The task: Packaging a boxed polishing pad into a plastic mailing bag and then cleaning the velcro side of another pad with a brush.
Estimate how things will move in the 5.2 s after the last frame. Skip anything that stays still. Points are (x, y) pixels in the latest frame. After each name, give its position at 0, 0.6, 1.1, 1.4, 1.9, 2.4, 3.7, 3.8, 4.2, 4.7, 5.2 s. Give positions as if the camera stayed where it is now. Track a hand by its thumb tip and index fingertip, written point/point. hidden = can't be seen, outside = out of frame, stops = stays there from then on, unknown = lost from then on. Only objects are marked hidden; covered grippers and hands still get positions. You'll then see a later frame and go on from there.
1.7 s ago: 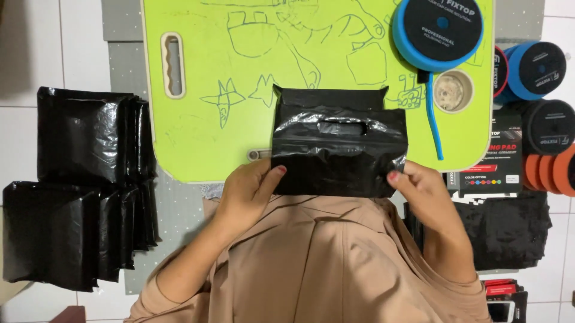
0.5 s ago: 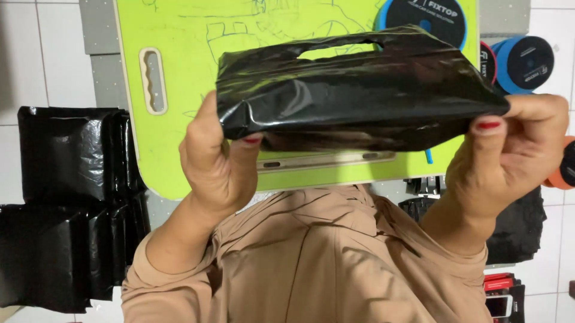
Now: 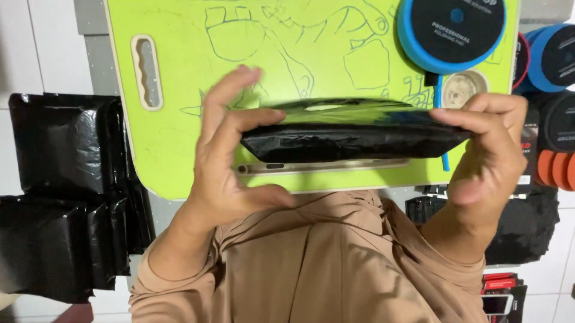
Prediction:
black plastic mailing bag: (353, 133) (360, 112) (240, 122) (16, 132) (43, 144) (49, 145) (52, 152) stops
blue and black polishing pad: (455, 18) (455, 18) (455, 18) (455, 18) (455, 18) (455, 18) (395, 66) (340, 102) (311, 124) (318, 125) (321, 130)
blue toothbrush: (440, 126) (440, 126) (440, 126) (440, 126) (440, 126) (440, 126) (440, 126) (440, 126) (430, 123) (436, 122) (370, 166)
left hand: (292, 205)/(279, 116) (301, 160)/(275, 118) (189, 200)/(156, 145) (33, 214)/outside (47, 191)/(23, 198) (77, 186)/(27, 181) (383, 71)/(379, 23) (321, 108)/(317, 72) (321, 177)/(292, 110) (320, 172)/(290, 113) (325, 189)/(295, 116)
right hand: (469, 199)/(440, 113) (407, 143)/(438, 102) (303, 145)/(306, 87) (40, 148)/outside (59, 107)/(22, 99) (76, 171)/(18, 153) (431, 111)/(475, 65) (373, 144)/(405, 94) (438, 142)/(442, 143) (451, 143)/(448, 128) (394, 179)/(385, 167)

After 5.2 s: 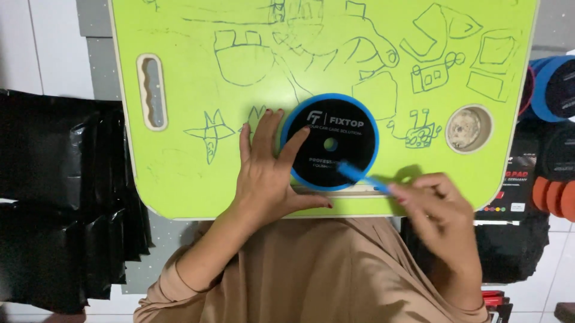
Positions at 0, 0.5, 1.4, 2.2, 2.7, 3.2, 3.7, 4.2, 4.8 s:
blue and black polishing pad: (330, 143) (333, 144) (335, 145) (337, 130) (337, 130) (337, 130) (337, 149) (334, 151) (334, 156)
blue toothbrush: (379, 186) (354, 177) (366, 105) (434, 108) (382, 174) (396, 177) (442, 154) (392, 193) (445, 137)
left hand: (331, 206)/(305, 130) (329, 190)/(291, 125) (331, 191)/(286, 125) (326, 184)/(302, 150) (325, 176)/(300, 151) (323, 175)/(300, 151) (327, 182)/(297, 157) (304, 167)/(307, 149) (327, 210)/(311, 142)
right hand: (402, 200)/(394, 188) (390, 188)/(372, 179) (400, 126)/(385, 112) (454, 133)/(452, 119) (409, 190)/(403, 178) (417, 186)/(411, 177) (459, 169)/(462, 158) (414, 203)/(410, 191) (466, 156)/(465, 143)

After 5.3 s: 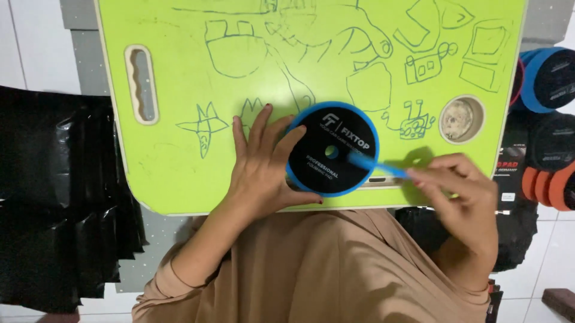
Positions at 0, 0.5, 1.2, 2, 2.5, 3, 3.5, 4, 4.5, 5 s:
blue toothbrush: (391, 170) (347, 180) (371, 127) (365, 179) (380, 169) (430, 143) (408, 184) (366, 190) (366, 143) (364, 97)
left hand: (321, 201)/(302, 128) (323, 202)/(295, 130) (321, 201)/(290, 128) (323, 199)/(307, 144) (324, 193)/(300, 137) (321, 193)/(299, 138) (321, 193)/(297, 139) (323, 196)/(297, 136) (325, 194)/(296, 128) (326, 195)/(292, 127)
right hand: (418, 182)/(413, 171) (376, 186)/(364, 177) (393, 145)/(392, 132) (395, 190)/(386, 181) (407, 180)/(400, 171) (449, 160)/(449, 152) (427, 195)/(426, 187) (390, 198)/(381, 188) (398, 152)/(387, 149) (389, 112)/(383, 104)

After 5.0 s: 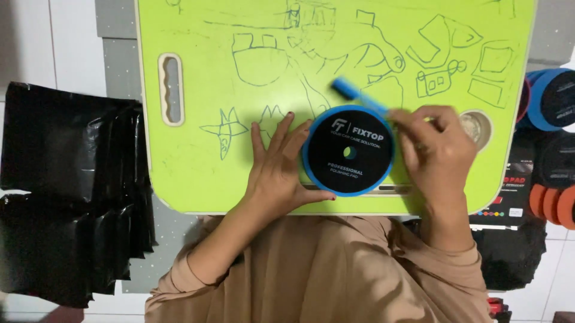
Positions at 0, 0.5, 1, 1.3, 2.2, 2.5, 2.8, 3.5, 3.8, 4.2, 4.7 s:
blue and black polishing pad: (349, 152) (347, 151) (350, 152) (351, 152) (348, 151) (347, 150) (350, 151) (364, 127) (341, 149) stops
blue toothbrush: (376, 107) (408, 137) (371, 186) (400, 178) (402, 198) (401, 187) (433, 134) (419, 139) (393, 194) (387, 177) (376, 134)
left hand: (336, 199)/(307, 132) (337, 200)/(315, 144) (338, 201)/(313, 160) (338, 198)/(312, 160) (334, 197)/(309, 160) (335, 197)/(310, 156) (335, 196)/(309, 150) (347, 212)/(347, 167) (348, 200)/(335, 171) (344, 198)/(330, 172) (338, 191)/(322, 180)
right hand: (399, 121)/(394, 113) (429, 154)/(430, 146) (394, 194)/(387, 188) (421, 190)/(418, 180) (424, 208)/(419, 198) (425, 198)/(420, 189) (450, 149)/(453, 140) (436, 157)/(436, 146) (418, 200)/(412, 189) (413, 186)/(404, 175) (402, 147)/(395, 135)

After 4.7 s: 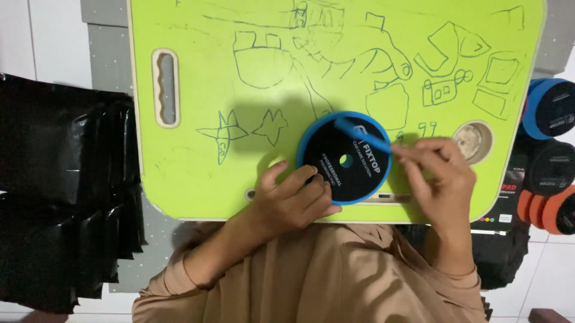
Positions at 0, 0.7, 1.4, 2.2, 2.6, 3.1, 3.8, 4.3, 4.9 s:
blue and black polishing pad: (345, 160) (346, 157) (336, 139) (357, 160) (360, 162) (361, 161) (331, 157) stops
blue toothbrush: (379, 144) (397, 166) (431, 143) (410, 157) (400, 160) (424, 144) (397, 205) (367, 203) (426, 150)
left hand: (340, 204)/(324, 191) (347, 226)/(330, 159) (332, 185)/(323, 162) (333, 198)/(315, 146) (334, 196)/(319, 149) (339, 191)/(313, 135) (313, 182)/(307, 142) (313, 163)/(311, 139) (323, 193)/(308, 138)
right hand: (405, 158)/(398, 147) (416, 180)/(416, 170) (447, 161)/(449, 151) (430, 171)/(429, 160) (422, 174)/(419, 163) (436, 160)/(427, 158) (409, 212)/(407, 203) (389, 210)/(381, 201) (445, 170)/(443, 160)

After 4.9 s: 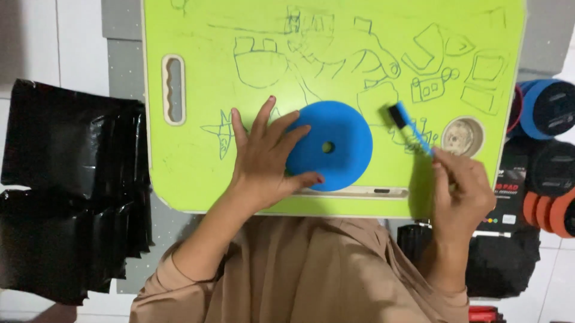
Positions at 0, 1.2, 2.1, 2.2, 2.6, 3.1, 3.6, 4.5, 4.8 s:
blue toothbrush: (422, 141) (410, 113) (356, 168) (353, 151) (336, 133) (433, 140) (413, 189) (382, 180) (421, 142)
left hand: (322, 181)/(307, 130) (323, 170)/(284, 127) (318, 191)/(320, 183) (319, 187)/(320, 177) (321, 184)/(317, 180) (316, 193)/(318, 186) (306, 176)/(301, 150) (313, 197)/(300, 170) (317, 202)/(297, 173)
right hand: (442, 160)/(439, 149) (433, 130)/(427, 120) (381, 178)/(374, 168) (378, 158)/(367, 150) (357, 142)/(347, 136) (443, 161)/(443, 150) (426, 208)/(422, 200) (398, 193)/(395, 189) (439, 160)/(438, 152)

